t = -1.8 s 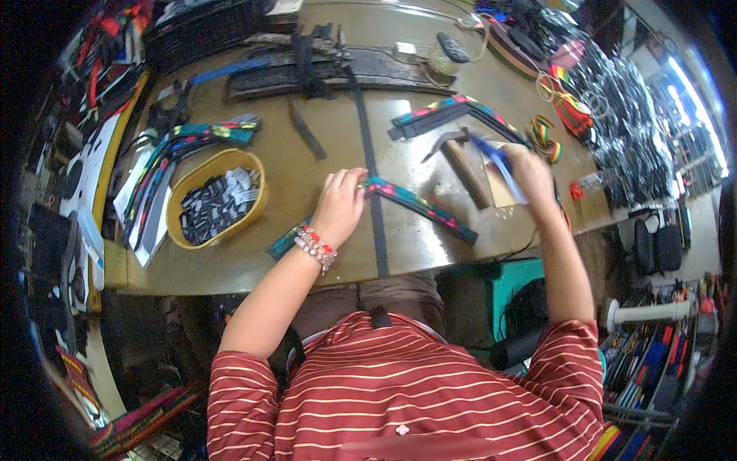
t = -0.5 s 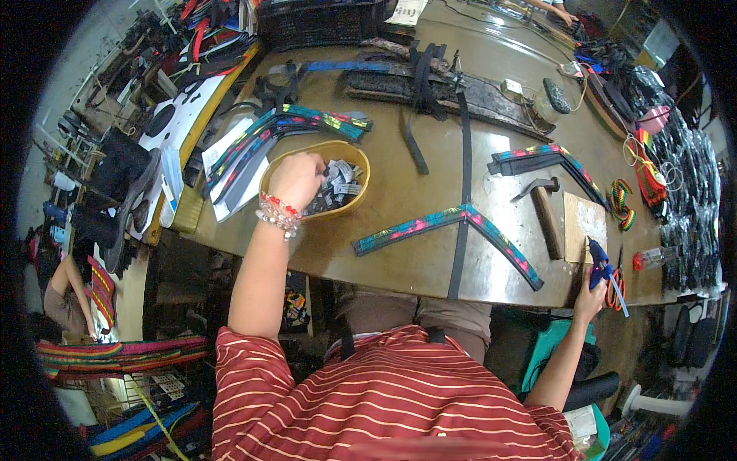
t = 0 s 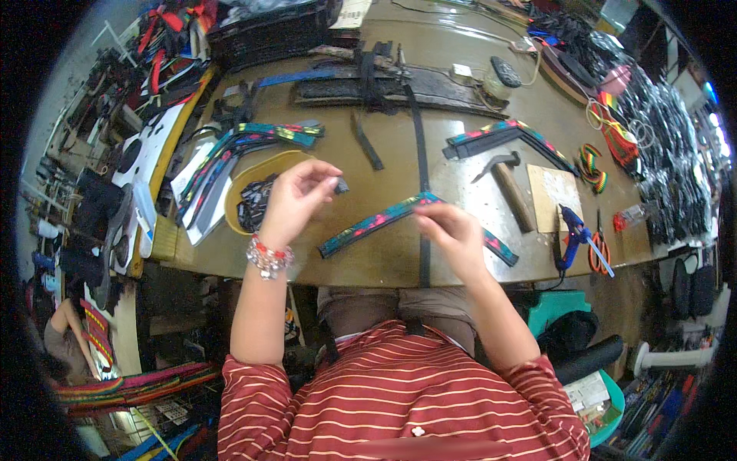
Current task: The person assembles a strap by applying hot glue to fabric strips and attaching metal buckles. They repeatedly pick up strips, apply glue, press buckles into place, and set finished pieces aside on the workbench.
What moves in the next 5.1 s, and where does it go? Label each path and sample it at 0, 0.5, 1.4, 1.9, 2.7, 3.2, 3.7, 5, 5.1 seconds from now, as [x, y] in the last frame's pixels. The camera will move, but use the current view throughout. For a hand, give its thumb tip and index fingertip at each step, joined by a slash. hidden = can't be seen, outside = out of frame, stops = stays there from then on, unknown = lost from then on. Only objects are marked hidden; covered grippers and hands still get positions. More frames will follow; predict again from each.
wooden-handled hammer: [509, 187] [509, 187] [509, 187] [509, 187] [514, 187] [463, 275] [520, 202] [522, 209] [522, 209]
teal patterned V-shaped strap: [425, 202] [431, 201] [426, 202] [422, 204] [436, 252] [429, 251] [456, 192] [406, 218] [406, 218]
black webbing strip: [423, 184] [423, 184] [424, 195] [422, 172] [446, 216] [443, 210] [466, 198] [404, 222] [404, 222]
small dark fabric label: [341, 186] [433, 201] [431, 202] [428, 204] hidden hidden hidden hidden hidden
left hand: [333, 183]/[336, 177] [413, 297]/[427, 263] [420, 193]/[422, 186] [423, 183]/[412, 181] [420, 260]/[419, 250] [412, 259]/[409, 246] [449, 202]/[446, 200] [397, 219]/[402, 216] [394, 219]/[399, 215]
right hand: [419, 221]/[418, 212] [437, 194]/[437, 193] [444, 221]/[433, 211] [438, 226]/[431, 212] [512, 199]/[512, 171] [466, 290]/[462, 258] [519, 215]/[523, 193] [422, 221]/[419, 207] [420, 218]/[419, 206]

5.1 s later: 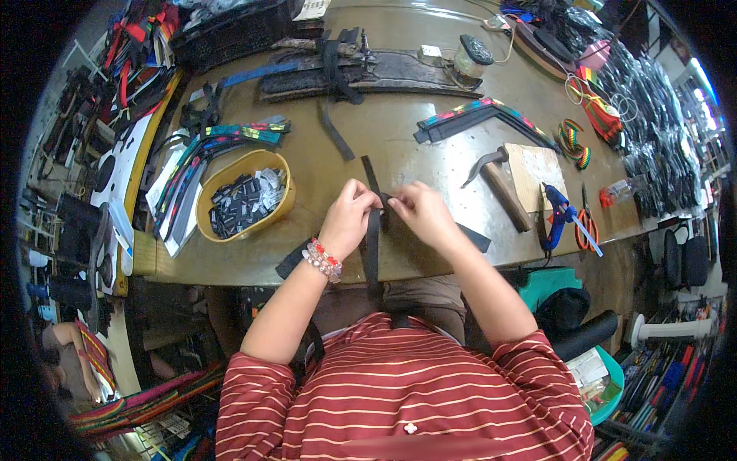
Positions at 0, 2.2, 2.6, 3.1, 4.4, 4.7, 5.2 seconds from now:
blue hot glue gun: [558, 212] [558, 212] [558, 212] [558, 210] [425, 196] [414, 190] [566, 209]
black webbing strip: [377, 213] [386, 197] stops
small white fabric label: hidden [411, 220] [412, 215] [473, 402] [350, 192] [351, 194] [432, 221]
left hand: [368, 210]/[373, 205] [395, 223]/[400, 203] [399, 219]/[400, 202] [438, 368]/[424, 361] [342, 195]/[349, 191] [342, 199]/[348, 194] [417, 221]/[421, 222]
right hand: [394, 207]/[393, 194] [406, 213]/[405, 203] [419, 224]/[417, 210] [549, 223]/[561, 235] [417, 214]/[436, 200] [414, 208]/[430, 191] [551, 221]/[572, 226]

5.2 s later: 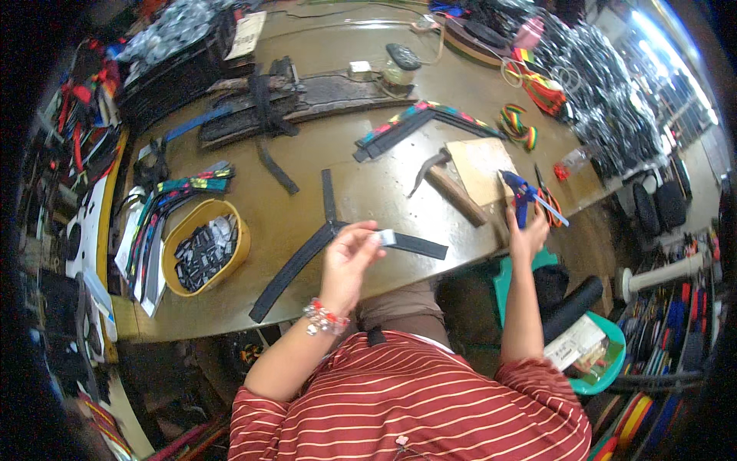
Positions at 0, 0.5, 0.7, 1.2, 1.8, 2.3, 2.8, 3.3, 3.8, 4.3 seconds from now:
wooden-handled hammer: [453, 190] [453, 190] [453, 190] [453, 190] [453, 190] [453, 190] [426, 193] [365, 221] [447, 210] [456, 224]
teal patterned V-shaped strap: [333, 229] [333, 229] [335, 229] [336, 230] [339, 228] [341, 223] [342, 248] [334, 246] [175, 141] [167, 182]
black webbing strip: [330, 217] [330, 217] [330, 217] [330, 217] [324, 240] [337, 227] [319, 211] [320, 230] [160, 130] hidden
small white fabric label: [385, 237] [350, 265] [329, 229] [332, 230] [334, 229] [333, 240] [333, 250] [322, 248] hidden hidden
left hand: [370, 240]/[374, 240] [343, 259]/[337, 261] [324, 230]/[316, 232] [323, 238]/[323, 226] [323, 252]/[331, 238] [326, 246]/[330, 239] [314, 258]/[310, 248] [363, 285]/[360, 262] [148, 162]/[159, 163] outside/[554, 460]
right hand: [508, 208]/[531, 208] [358, 262]/[361, 255] [350, 234]/[344, 223] [355, 240]/[342, 228] [349, 226]/[340, 223] [344, 193]/[348, 186] [426, 219]/[422, 185] [379, 230]/[371, 201] [456, 229]/[452, 212] [445, 291]/[433, 291]

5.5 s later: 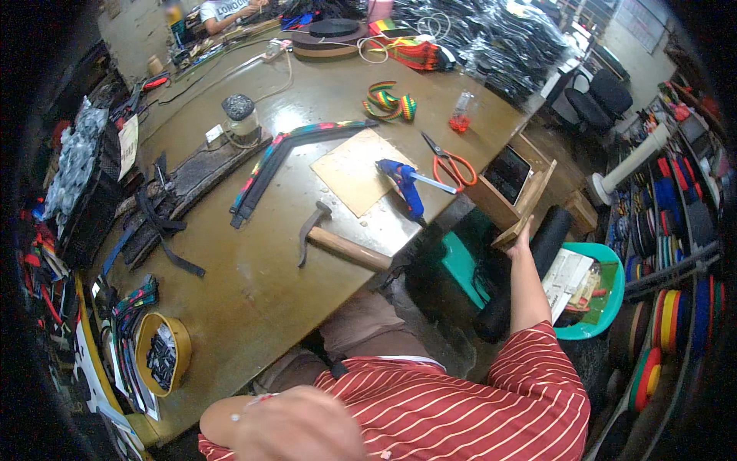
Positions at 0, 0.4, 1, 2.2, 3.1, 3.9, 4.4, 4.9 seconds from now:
blue hot glue gun: [403, 182] [403, 182] [403, 182] [403, 182] [403, 182] [403, 182] [403, 182] [378, 201]
wide wooden drawer: hidden hidden hidden hidden [299, 362] [293, 389] [293, 376] [293, 376]
left hand: outside outside [308, 394]/[306, 377] [268, 375]/[264, 369] [258, 407]/[259, 398] [321, 408]/[316, 403] [315, 362]/[286, 335] [307, 320]/[301, 306]
right hand: [531, 212]/[507, 215] [522, 215]/[527, 208] [531, 213]/[538, 201] [545, 194]/[548, 189] [502, 134]/[493, 136] [361, 378]/[365, 369] [364, 377]/[364, 369] [381, 217]/[398, 199]

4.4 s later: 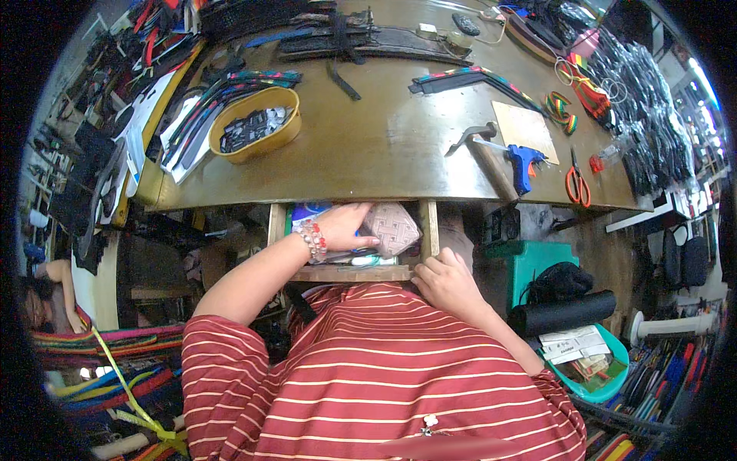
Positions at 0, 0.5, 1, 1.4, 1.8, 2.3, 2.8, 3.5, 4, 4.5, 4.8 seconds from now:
blue hot glue gun: [523, 163] [523, 161] [562, 167] [565, 160] stops
left hand: [382, 240]/[371, 204] [401, 204]/[398, 194] [447, 245]/[473, 227] [567, 241]/[678, 209] [501, 425]/[587, 398] [507, 398]/[545, 384] [394, 431]/outside unknown
right hand: [416, 281]/[421, 274] [513, 177]/[531, 175] [559, 181]/[557, 181] [566, 195]/[574, 189] [521, 221]/[528, 206] [498, 203]/[495, 190] [492, 348]/[482, 358] [405, 424]/[393, 429] [451, 400]/[438, 403] [402, 200]/[398, 207] [403, 218]/[399, 225]

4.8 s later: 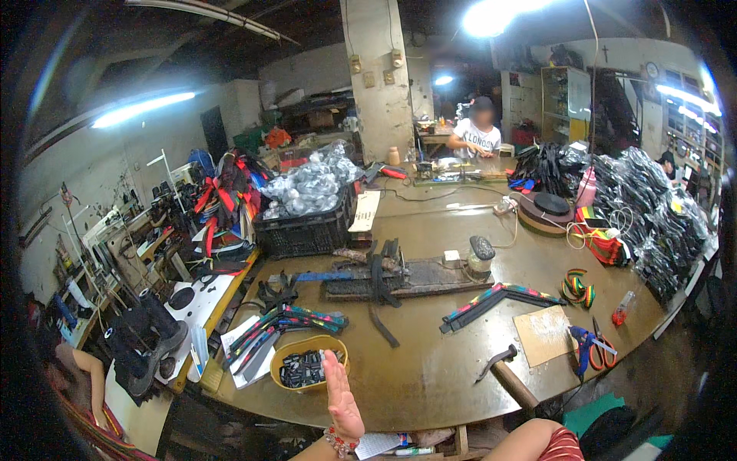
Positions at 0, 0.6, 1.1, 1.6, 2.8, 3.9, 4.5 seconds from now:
blue hot glue gun: [584, 345] [584, 345] [584, 345] [584, 345] [584, 345] [586, 335] [457, 362]
wooden-handled hammer: [510, 380] [510, 380] [488, 337] [496, 322] stops
black webbing strip: [382, 328] [382, 328] [382, 328] [392, 347] [421, 402] [426, 363] [426, 363]
left hand: [330, 411]/[322, 355] [410, 415]/[415, 394] [412, 398]/[418, 389] [380, 389]/[390, 377] [427, 383]/[437, 386] [430, 385]/[422, 354] [436, 387]/[424, 346]
right hand: [432, 449]/[430, 452] outside [477, 344]/[475, 333] [415, 370]/[411, 363] outside [578, 345]/[592, 338] [458, 376]/[472, 363]

